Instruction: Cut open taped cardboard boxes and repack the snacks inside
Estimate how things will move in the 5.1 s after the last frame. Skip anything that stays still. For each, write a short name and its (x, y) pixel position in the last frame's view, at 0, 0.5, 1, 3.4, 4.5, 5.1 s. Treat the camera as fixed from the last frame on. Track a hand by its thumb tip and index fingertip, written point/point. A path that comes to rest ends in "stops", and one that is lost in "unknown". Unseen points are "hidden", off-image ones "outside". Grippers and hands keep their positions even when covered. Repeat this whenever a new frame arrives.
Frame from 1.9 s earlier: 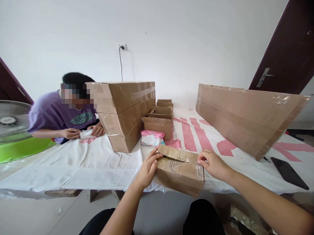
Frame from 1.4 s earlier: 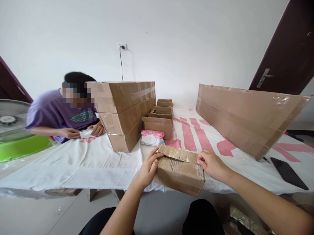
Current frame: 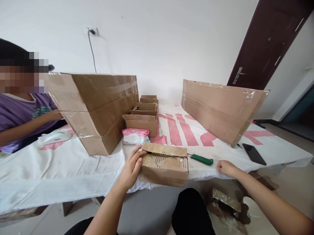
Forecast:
small cardboard box with ribbed torn flap: (164, 164) (164, 165) (161, 164) (163, 163) (154, 151) (148, 153)
yellow snack box: hidden hidden hidden (158, 143) (181, 132) (181, 122)
left hand: (141, 158)/(146, 153) (142, 158)/(146, 153) (144, 161)/(146, 152) (152, 170)/(146, 147) (144, 165)/(134, 146) (116, 153)/(113, 138)
right hand: (219, 170)/(220, 172) (201, 162)/(201, 162) (173, 166)/(173, 153) (164, 147)/(166, 136) (188, 137)/(188, 124) (187, 129)/(192, 120)

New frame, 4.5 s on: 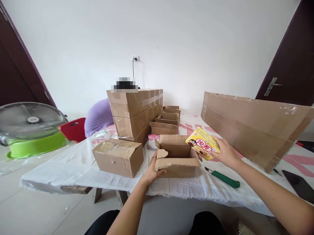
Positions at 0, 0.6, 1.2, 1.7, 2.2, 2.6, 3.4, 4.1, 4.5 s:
small cardboard box with ribbed torn flap: (177, 159) (174, 158) (174, 158) (174, 158) (174, 158) (174, 158) (174, 158) (159, 138) (159, 133)
yellow snack box: (203, 143) (204, 134) (181, 146) (203, 174) (184, 172) (166, 168) (172, 161) (162, 155) (160, 147)
left hand: (166, 170)/(158, 150) (147, 154)/(145, 141) (164, 155)/(158, 141) (193, 194)/(185, 173) (173, 185)/(169, 175) (158, 174)/(152, 163) unknown
right hand: (210, 149)/(211, 136) (210, 141)/(215, 133) (192, 150)/(195, 130) (210, 184)/(203, 171) (188, 180)/(186, 170) (171, 176)/(174, 166) (175, 169)/(179, 163) (170, 172)/(164, 166) (166, 157)/(158, 155)

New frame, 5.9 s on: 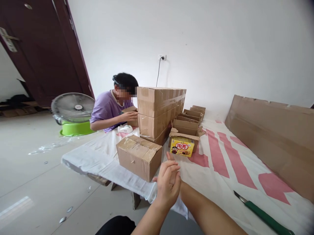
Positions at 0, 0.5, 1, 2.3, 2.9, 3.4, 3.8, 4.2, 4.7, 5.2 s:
green-handled knife: (262, 215) (262, 215) (262, 215) (230, 173) (243, 186) (267, 202) (264, 212) (263, 219) (269, 224) (278, 232)
small cardboard box with shiny tape: (139, 157) (155, 170) (206, 193) (204, 194) (203, 194) (204, 192) (204, 193) (205, 193) (204, 194) (203, 196)
left hand: (176, 172)/(180, 169) (163, 168)/(165, 165) (184, 170)/(185, 168) (180, 172)/(181, 161) (179, 173)/(182, 163) (180, 172)/(182, 162) (182, 174)/(184, 163) (184, 176)/(185, 167) (184, 174)/(183, 167) (181, 175)/(179, 166)

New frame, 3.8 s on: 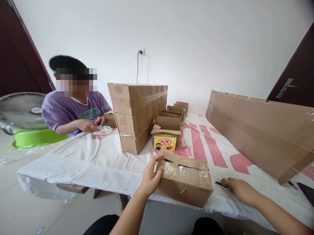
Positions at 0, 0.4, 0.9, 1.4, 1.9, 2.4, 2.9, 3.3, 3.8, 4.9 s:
green-handled knife: (230, 184) (230, 189) (232, 192) (234, 195) (238, 200) stops
left hand: (162, 166)/(163, 156) (162, 167)/(164, 159) (163, 165)/(163, 159) (159, 166)/(158, 158) (159, 165)/(160, 161) (160, 165)/(168, 164) (170, 188)/(172, 166) (170, 185)/(172, 166) (172, 190)/(173, 168) (172, 182)/(174, 170)

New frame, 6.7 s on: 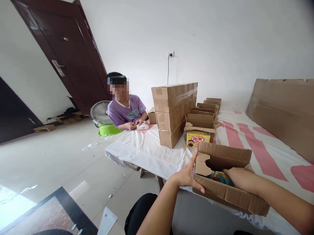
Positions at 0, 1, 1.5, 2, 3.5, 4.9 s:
small cardboard box with shiny tape: (227, 176) (205, 154) (206, 152) (206, 149) stops
blue snack bag: (221, 178) (256, 166) (231, 189) (234, 186) (236, 187) (235, 182)
left hand: (204, 199)/(195, 150) (190, 166)/(184, 146) (189, 163)/(185, 162) (213, 177)/(214, 171) (220, 192)/(213, 167) (223, 175)/(218, 167)
right hand: (228, 183)/(226, 180) (279, 173)/(272, 162) (241, 188)/(239, 180) (239, 186)/(244, 179) (243, 193)/(246, 180) (246, 191)/(246, 182)

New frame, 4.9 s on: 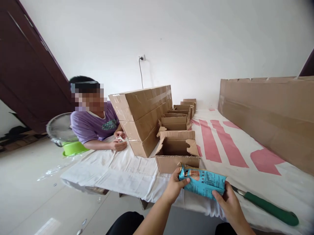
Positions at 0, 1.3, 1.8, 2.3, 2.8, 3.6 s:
blue snack bag: (203, 182) (201, 183) (202, 182) (189, 122) (204, 188) (190, 185)
left hand: (190, 179)/(188, 170) (187, 182)/(172, 155) (186, 180)/(179, 159) (177, 120)/(171, 111) (186, 191)/(181, 169) (172, 181)/(171, 174)
right hand: (213, 189)/(214, 179) (211, 191)/(211, 178) (211, 191)/(212, 177) (195, 121)/(197, 119) (218, 187)/(214, 172) (200, 188)/(201, 180)

